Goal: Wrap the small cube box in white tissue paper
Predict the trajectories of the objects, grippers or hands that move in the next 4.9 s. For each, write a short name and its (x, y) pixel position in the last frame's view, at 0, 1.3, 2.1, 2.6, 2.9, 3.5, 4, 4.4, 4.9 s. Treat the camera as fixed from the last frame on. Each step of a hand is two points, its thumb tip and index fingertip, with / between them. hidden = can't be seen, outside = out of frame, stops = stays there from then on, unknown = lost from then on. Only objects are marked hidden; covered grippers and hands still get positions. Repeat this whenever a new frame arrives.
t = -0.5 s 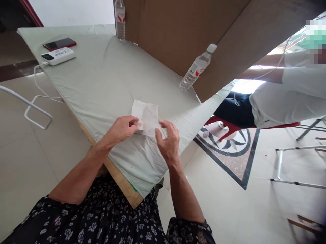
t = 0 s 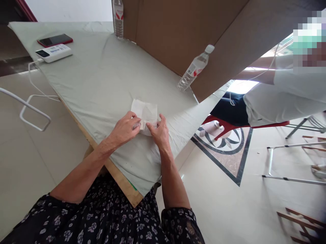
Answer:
white tissue paper: (144, 115) (138, 110) (140, 112) (139, 113) (137, 129) (136, 127) (136, 125) stops
small cube box: (142, 127) hidden hidden hidden hidden (136, 130) stops
left hand: (138, 124)/(141, 123) (139, 126)/(138, 119) (137, 127)/(142, 119) (137, 126)/(131, 111) (137, 129)/(136, 120) (135, 128)/(139, 120) (131, 130)/(134, 113) stops
right hand: (147, 122)/(157, 113) (142, 120)/(138, 110) (139, 111)/(142, 113) (139, 113)/(137, 114) (139, 134)/(134, 126) (137, 118)/(139, 123) (189, 118)/(185, 115) (133, 134)/(135, 124) (133, 130)/(140, 112)

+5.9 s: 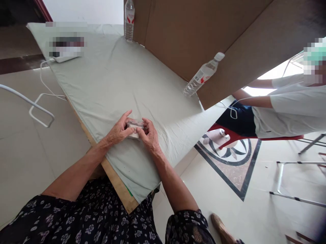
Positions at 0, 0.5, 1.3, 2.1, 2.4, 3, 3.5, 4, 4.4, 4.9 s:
left hand: (136, 129)/(132, 111) (133, 129)/(131, 110) (134, 128)/(134, 109) (130, 127)/(133, 110) (130, 125)/(131, 109) (127, 129)/(127, 115) (126, 129)/(131, 125) (127, 130)/(130, 125) (126, 131)/(129, 120) (132, 134)/(126, 116)
right hand: (137, 128)/(141, 119) (135, 128)/(137, 120) (136, 120)/(138, 121) (137, 131)/(139, 120) (132, 132)/(134, 117) (129, 134)/(132, 119) (129, 133)/(129, 124) (163, 127)/(159, 123) (133, 129)/(131, 128) (135, 123)/(132, 125)

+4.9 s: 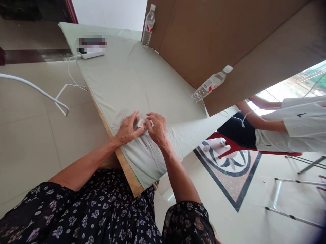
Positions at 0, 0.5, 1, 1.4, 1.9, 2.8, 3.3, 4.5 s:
white tissue paper: (141, 124) (146, 117) (151, 114) (151, 114) (155, 116) (149, 113) (150, 114) (145, 118)
left hand: (143, 128)/(139, 112) (146, 126)/(145, 105) (147, 120)/(147, 112) (149, 122)/(149, 113) (143, 119)/(145, 117) (137, 111)/(136, 110) (146, 116)/(147, 111) (137, 134)/(140, 119)
right hand: (147, 119)/(144, 120) (154, 106)/(152, 110) (160, 90)/(159, 93) (154, 109)/(152, 108) (164, 117)/(164, 120) (166, 119)/(163, 117) (157, 120)/(154, 114) (155, 129)/(158, 119)

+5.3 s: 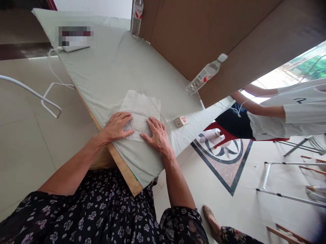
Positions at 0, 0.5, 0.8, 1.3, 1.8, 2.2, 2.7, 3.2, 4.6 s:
white tissue paper: (140, 115) (141, 116) (142, 116) (141, 114) (142, 115) (143, 109) stops
small cube box: (181, 122) (182, 122) (167, 119) (141, 120) (141, 118) (141, 118) (143, 117) (143, 121) hidden
left hand: (132, 130)/(134, 119) (131, 131)/(134, 117) (132, 131)/(134, 114) (132, 131)/(134, 113) (131, 129)/(134, 114) (134, 130)/(134, 123) (140, 114)/(137, 115) (140, 117)/(137, 117) (128, 114)/(125, 116)
right hand: (141, 133)/(145, 120) (178, 122)/(188, 117) (164, 120)/(169, 111) (140, 123)/(140, 111) (142, 142)/(141, 131) (148, 125)/(144, 126) (147, 113)/(147, 117) (149, 120)/(146, 120) (140, 123)/(137, 121)

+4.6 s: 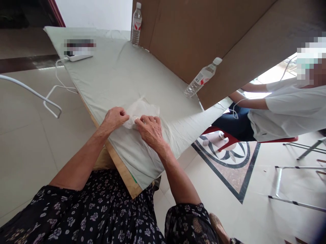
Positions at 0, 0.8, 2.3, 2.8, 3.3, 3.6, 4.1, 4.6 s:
white tissue paper: (142, 111) (148, 116) (145, 111) (145, 112) (144, 110) (145, 110) (141, 126) (140, 120)
left hand: (128, 116)/(124, 118) (140, 122)/(141, 121) (137, 122)/(140, 113) (140, 123)/(143, 112) (141, 124)/(143, 121) (141, 124)/(143, 117) stops
right hand: (139, 125)/(136, 124) (159, 124)/(159, 122) (145, 123)/(141, 112) (152, 114)/(156, 111) (143, 113)/(145, 114) (143, 112)/(144, 112) (140, 130)/(140, 122) (143, 119)/(141, 122)

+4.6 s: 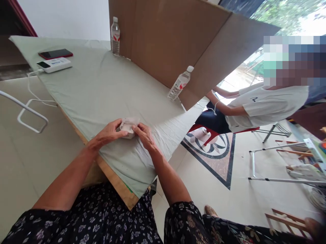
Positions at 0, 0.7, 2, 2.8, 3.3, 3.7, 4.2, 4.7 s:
left hand: (129, 132)/(130, 125) (131, 125)/(132, 119) (129, 127)/(125, 113) (124, 120)/(125, 113) (123, 127)/(121, 110) (125, 131)/(125, 112) (125, 131)/(126, 115) (123, 131)/(122, 111)
right hand: (132, 126)/(130, 128) (131, 123)/(133, 128) (128, 116)/(130, 120) (128, 130)/(125, 128) (127, 133)/(134, 113) (127, 131)/(133, 115) (128, 131)/(126, 123) (140, 125)/(145, 116)

